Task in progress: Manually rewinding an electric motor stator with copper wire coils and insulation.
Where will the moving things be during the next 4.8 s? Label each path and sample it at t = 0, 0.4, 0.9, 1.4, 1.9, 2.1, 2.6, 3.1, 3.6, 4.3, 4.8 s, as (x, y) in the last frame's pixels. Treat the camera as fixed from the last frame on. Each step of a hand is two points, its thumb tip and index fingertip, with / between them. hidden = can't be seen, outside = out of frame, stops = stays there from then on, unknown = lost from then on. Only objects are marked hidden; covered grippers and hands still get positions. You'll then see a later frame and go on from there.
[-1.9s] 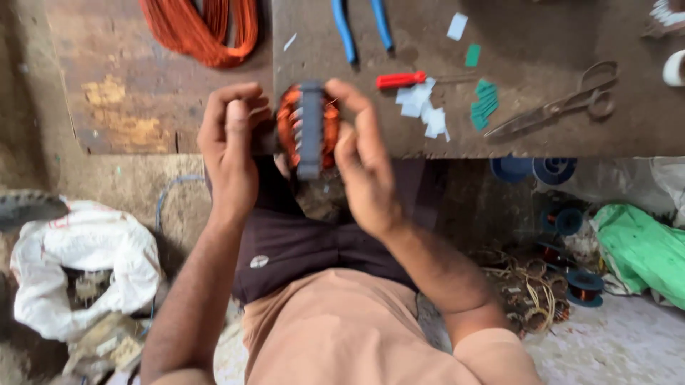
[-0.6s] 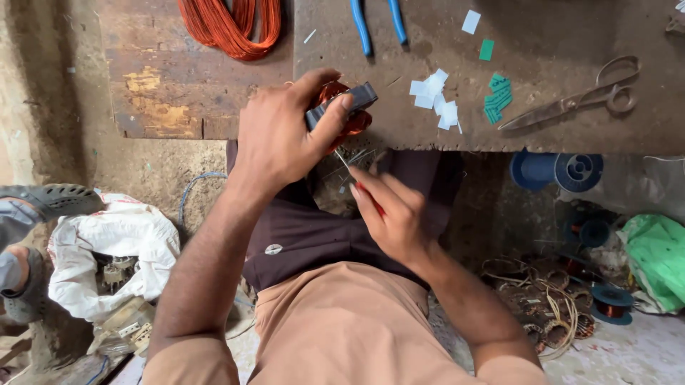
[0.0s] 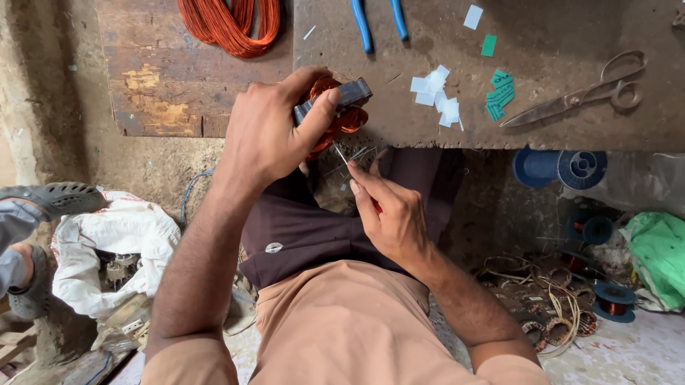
motor stator with copper windings: (333, 107) (335, 106) (329, 106) (329, 108) (326, 99) (330, 116) (345, 102) (358, 103) (350, 100) (346, 113) (329, 114)
red-handled screwdriver: (352, 171) (337, 155) (334, 149) (329, 146) (325, 142) (332, 144) (350, 150) hidden hidden (446, 91) (448, 66)
left hand: (334, 94)/(326, 74) (335, 92)/(327, 75) (323, 80)/(319, 71) (325, 79)/(326, 66) (331, 60)/(334, 66) (312, 54)/(325, 63) (355, 70)/(349, 33) (373, 85)/(356, 68) (368, 77)/(351, 45) (355, 84)/(342, 42) (335, 125)/(292, 83)
right hand: (356, 183)/(351, 161) (339, 170)/(335, 144) (338, 175)/(337, 153) (317, 170)/(321, 150) (280, 210)/(321, 206) (284, 201)/(324, 204) (320, 229)/(367, 221) (310, 196)/(348, 196) (305, 199)/(341, 205) (399, 147)/(439, 164) (389, 109)/(394, 115)

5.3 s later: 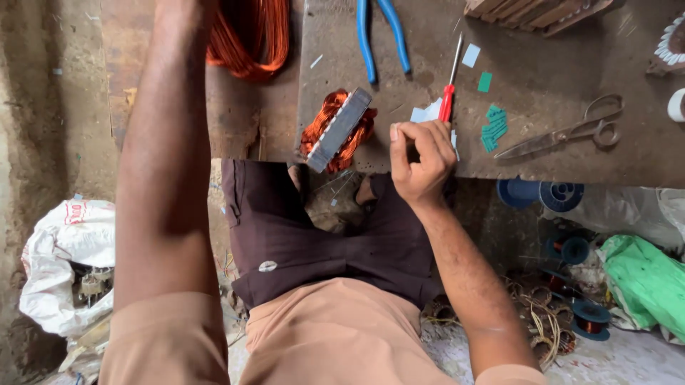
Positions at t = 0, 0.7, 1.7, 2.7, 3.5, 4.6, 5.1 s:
motor stator with copper windings: (339, 129) (339, 129) (339, 129) (339, 129) (339, 129) (328, 116) (326, 114)
copper wire coil: hidden (238, 168) (382, 250) (378, 203) (421, 185) (360, 119) (360, 118)
left hand: outside (168, 76)/(162, 95) (300, 234)/(304, 235) (320, 171)/(321, 198) (259, 70)/(290, 98) (314, 98)/(309, 96) (314, 97)/(306, 95)
right hand: (397, 128)/(399, 130) (406, 152)/(406, 147) (454, 268)/(452, 258) (450, 209)/(434, 197) (412, 215)/(419, 211) (350, 129)/(355, 124) (346, 128)/(352, 123)

